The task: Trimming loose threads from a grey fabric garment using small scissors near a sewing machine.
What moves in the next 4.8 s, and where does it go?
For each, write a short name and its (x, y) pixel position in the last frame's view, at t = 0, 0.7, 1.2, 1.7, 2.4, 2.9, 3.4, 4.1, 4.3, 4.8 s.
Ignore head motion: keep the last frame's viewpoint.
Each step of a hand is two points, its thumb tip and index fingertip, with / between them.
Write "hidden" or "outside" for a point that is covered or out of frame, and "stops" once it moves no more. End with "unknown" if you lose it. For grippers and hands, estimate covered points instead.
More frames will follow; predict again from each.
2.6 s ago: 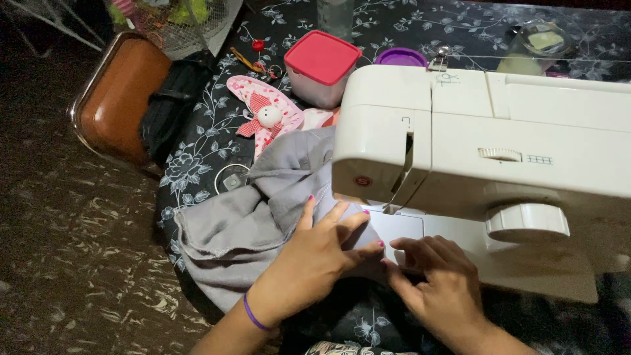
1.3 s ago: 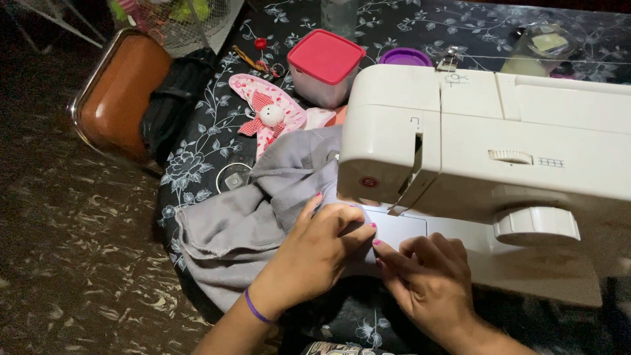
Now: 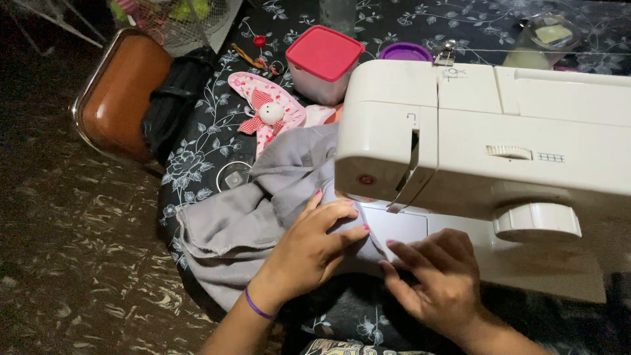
grey fabric garment: (274, 210) (279, 214) (281, 224) (273, 230) (277, 235) (274, 233) (273, 225) (267, 226) stops
left hand: (347, 249)/(366, 231) (367, 268)/(369, 253) (384, 313)/(381, 302) (331, 268)/(331, 247) (399, 354)/(404, 348) (370, 279)/(385, 264) (356, 260)/(360, 257) (342, 255)/(341, 254) (341, 257)/(339, 253) (334, 244)/(335, 241)
right hand: (382, 263)/(390, 244) (397, 268)/(402, 260) (396, 274)/(386, 261) (382, 287)/(368, 245) (382, 279)/(376, 245) (385, 287)/(391, 268) (380, 290)/(385, 284) (378, 330)/(370, 305) (381, 325)/(372, 305) (382, 318)/(377, 297)

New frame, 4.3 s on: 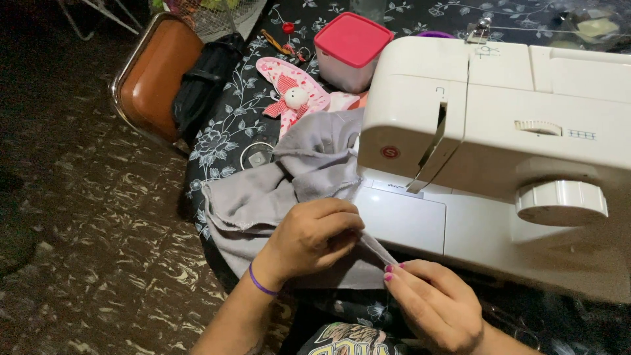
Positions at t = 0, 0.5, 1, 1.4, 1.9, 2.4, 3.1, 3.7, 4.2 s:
grey fabric garment: (292, 197) (290, 195) (292, 195) (293, 200) (294, 202) (293, 202) (293, 203) (236, 252) (291, 230)
left hand: (360, 233)/(360, 228) (355, 220)/(355, 217) (359, 222)/(363, 219) (361, 248)/(387, 232) (388, 253)/(384, 249) (379, 243)/(388, 231) (363, 248)/(369, 238) (326, 280)/(326, 271) (391, 294)/(385, 279)
right hand: (397, 297)/(389, 278) (398, 291)/(394, 273) (400, 263)/(404, 249) (402, 263)/(409, 243) (388, 282)/(401, 250) (398, 266)/(391, 271) (400, 277)/(394, 272) (341, 309)/(332, 294) (456, 284)/(453, 277)

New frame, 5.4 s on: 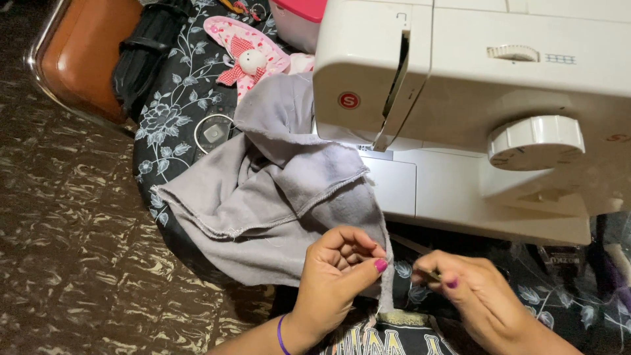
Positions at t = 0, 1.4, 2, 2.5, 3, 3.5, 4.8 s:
small yellow thread snips: (434, 277) (413, 274) (414, 275) (414, 276) (415, 275) (414, 277) (403, 290)
left hand: (382, 263)/(370, 247) (381, 264)/(374, 263) (382, 268)/(371, 263) (380, 271)/(377, 270) (371, 270)/(383, 276) (380, 266)/(384, 263) (381, 283)/(385, 266)
right hand: (447, 275)/(420, 291) (418, 273)/(424, 292) (420, 272)/(431, 297) (418, 275)/(428, 296) (421, 274)/(428, 293) (417, 280)/(401, 288) (406, 282)/(409, 315)

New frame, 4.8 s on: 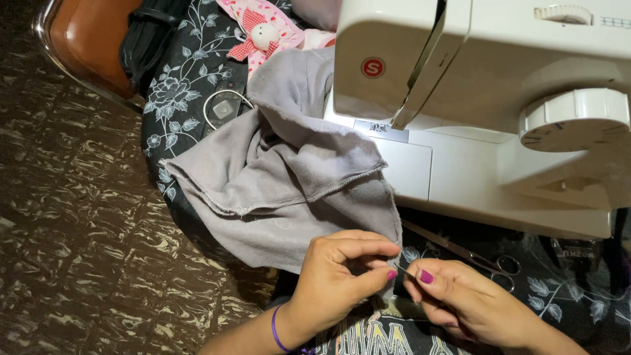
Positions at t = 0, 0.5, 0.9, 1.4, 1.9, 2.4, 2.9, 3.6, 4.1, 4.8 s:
left hand: (393, 269)/(398, 253) (394, 271)/(400, 256) (393, 273)/(402, 257) (396, 275)/(402, 257) (398, 275)/(404, 259) (400, 277)/(404, 258) (399, 277)/(406, 260) (401, 280)/(408, 263) stops
right hand: (418, 270)/(419, 303) (418, 271)/(420, 304) (418, 274)/(422, 304) (420, 275)/(427, 304) (419, 275)/(425, 304) (421, 275)/(427, 304) (422, 275)/(428, 305) stops

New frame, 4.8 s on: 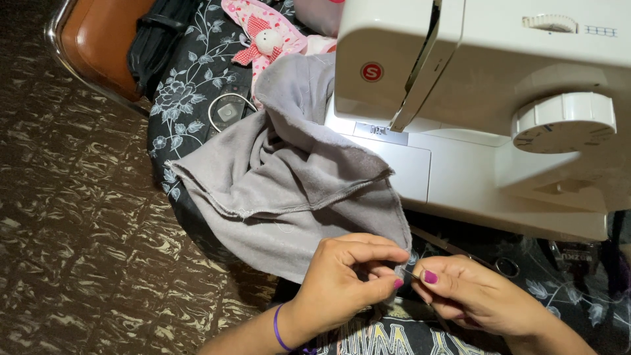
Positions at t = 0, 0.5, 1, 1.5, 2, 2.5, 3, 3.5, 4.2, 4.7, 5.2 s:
small yellow thread snips: (418, 282) (422, 283) (418, 286) (418, 288) (417, 288) (415, 287) (422, 284) (419, 288) (436, 302) (435, 282) (422, 280)
left hand: (400, 279)/(407, 259) (402, 280)/(407, 258) (399, 284)/(408, 258) (398, 285)/(408, 262) (396, 285)/(408, 262) (393, 284)/(408, 262) (395, 286)/(408, 262) (390, 286)/(409, 263) (393, 288)/(401, 250) (394, 289)/(381, 262) (391, 286)/(381, 270)
right hand: (423, 275)/(431, 304) (428, 279)/(435, 309) (422, 282)/(433, 311) (423, 285)/(433, 313) (422, 284)/(432, 313) (419, 282)/(429, 312) (424, 276)/(434, 305) (419, 279)/(428, 309) (427, 275)/(418, 317) (405, 282)/(410, 273) (409, 280)/(412, 263)

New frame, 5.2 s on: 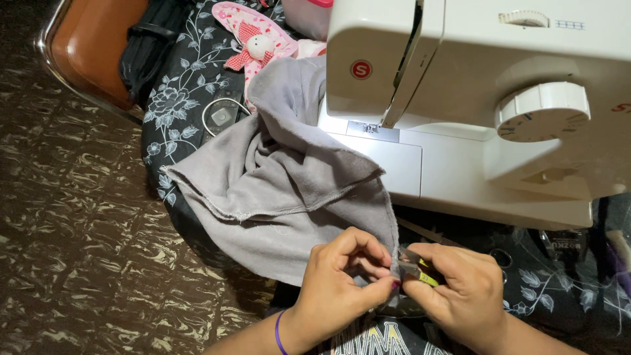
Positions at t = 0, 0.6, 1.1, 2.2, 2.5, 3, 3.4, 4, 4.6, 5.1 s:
small yellow thread snips: (421, 272) (425, 259) (419, 258) (486, 232) (482, 227) (486, 226) (484, 225) (487, 227) stops
left hand: (391, 278)/(380, 263) (388, 263)/(402, 250) (357, 263)/(383, 244) (394, 264)/(389, 232) (394, 261)/(390, 230) (394, 258)/(391, 229) (393, 258)/(391, 229) (394, 260)/(395, 229) stops
right hand: (408, 272)/(410, 255) (424, 269)/(404, 259) (421, 266)/(410, 254) (434, 258)/(405, 240) (432, 258)/(403, 239) (430, 253)/(405, 233) (431, 251)/(405, 238) (434, 255)/(413, 237) (431, 247)/(410, 234) (434, 257)/(410, 239)

